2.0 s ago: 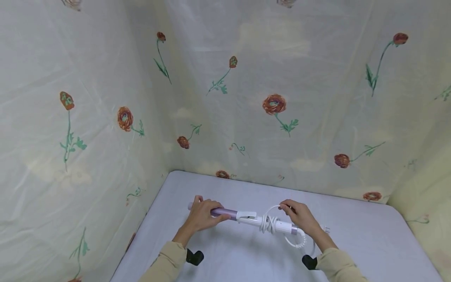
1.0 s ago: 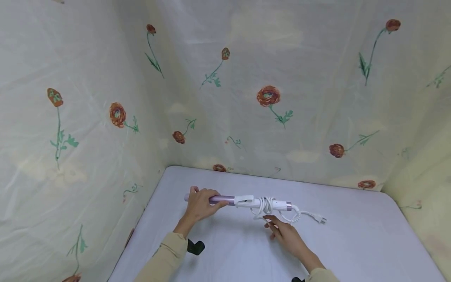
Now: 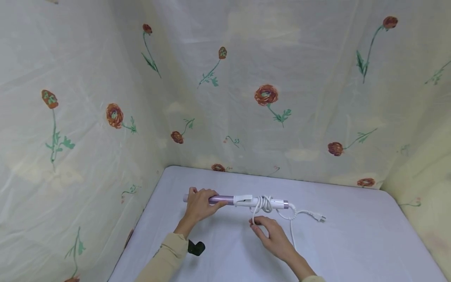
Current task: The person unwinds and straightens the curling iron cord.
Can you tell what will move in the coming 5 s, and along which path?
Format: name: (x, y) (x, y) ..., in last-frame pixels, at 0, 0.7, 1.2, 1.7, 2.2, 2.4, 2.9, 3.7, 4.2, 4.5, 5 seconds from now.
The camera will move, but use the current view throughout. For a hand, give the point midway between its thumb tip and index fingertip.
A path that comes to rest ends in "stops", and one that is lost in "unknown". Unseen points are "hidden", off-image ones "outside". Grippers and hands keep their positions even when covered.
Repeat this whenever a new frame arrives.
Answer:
white and purple curling iron with cord: (244, 201) (244, 202) (244, 204) (242, 206) (243, 211) (242, 211) (244, 210) (245, 204) (245, 201) (245, 197) (243, 197)
right hand: (258, 218) (260, 219) (265, 212) (273, 200) (278, 191) (279, 193) (275, 204) (263, 220) (258, 222) (269, 217) (269, 218)

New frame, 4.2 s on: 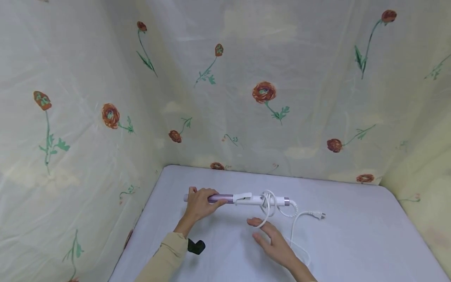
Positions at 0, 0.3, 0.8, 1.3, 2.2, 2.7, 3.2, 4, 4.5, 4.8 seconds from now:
right hand: (258, 221) (269, 216) (269, 216) (275, 201) (281, 188) (281, 192) unknown

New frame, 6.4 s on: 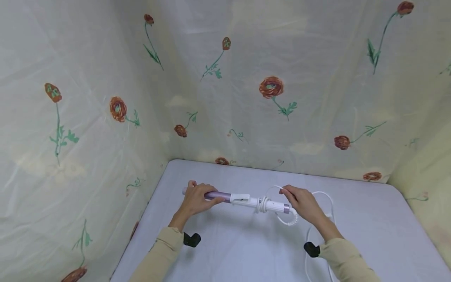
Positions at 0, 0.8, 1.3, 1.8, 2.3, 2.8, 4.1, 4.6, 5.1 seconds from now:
right hand: (286, 189) (276, 204) (260, 209) (262, 212) (264, 213) (269, 207) (283, 187) (281, 192) (272, 206)

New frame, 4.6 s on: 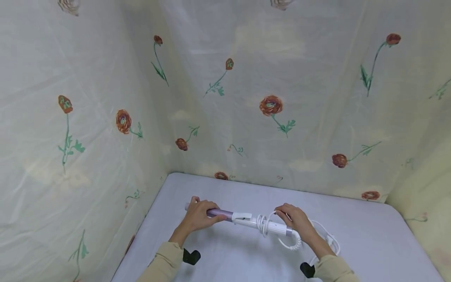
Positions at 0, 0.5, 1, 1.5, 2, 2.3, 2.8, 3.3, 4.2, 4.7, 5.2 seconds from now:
white and purple curling iron with cord: (243, 220) (242, 215) (240, 208) (241, 208) (240, 212) (241, 217) (244, 225) (242, 215) (244, 204) stops
left hand: (232, 209) (231, 206) (230, 203) (230, 203) (230, 205) (230, 207) (233, 211) (232, 206) (233, 199) stops
right hand: (280, 207) (271, 221) (265, 237) (266, 243) (277, 222) (282, 206) (285, 198) (281, 214) (271, 221) (263, 219) (261, 226)

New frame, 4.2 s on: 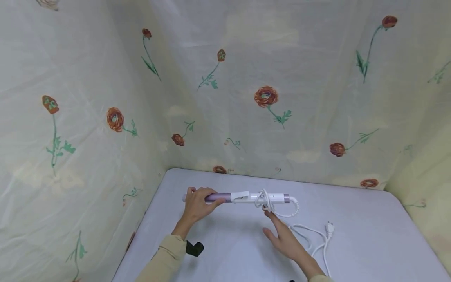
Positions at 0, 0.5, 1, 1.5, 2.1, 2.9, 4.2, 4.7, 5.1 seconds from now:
white and purple curling iron with cord: (242, 197) (240, 195) (240, 195) (239, 197) (240, 202) (239, 203) (236, 203) (239, 209) (238, 205)
right hand: (270, 213) (261, 212) (259, 219) (262, 219) (275, 201) (282, 204) (283, 202) (291, 187) (285, 199)

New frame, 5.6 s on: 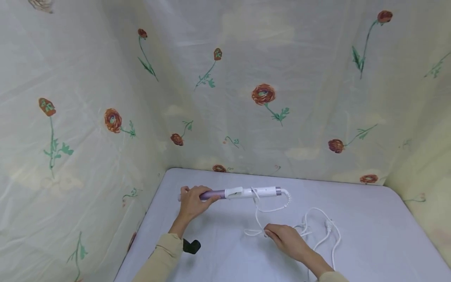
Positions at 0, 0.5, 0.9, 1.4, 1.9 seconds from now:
white and purple curling iron with cord: (235, 193) (232, 197) (232, 209) (233, 210) (237, 180)
left hand: (226, 191) (223, 193) (223, 201) (225, 203) (229, 181)
right hand: (271, 226) (278, 220) (292, 183) (288, 194) (268, 240)

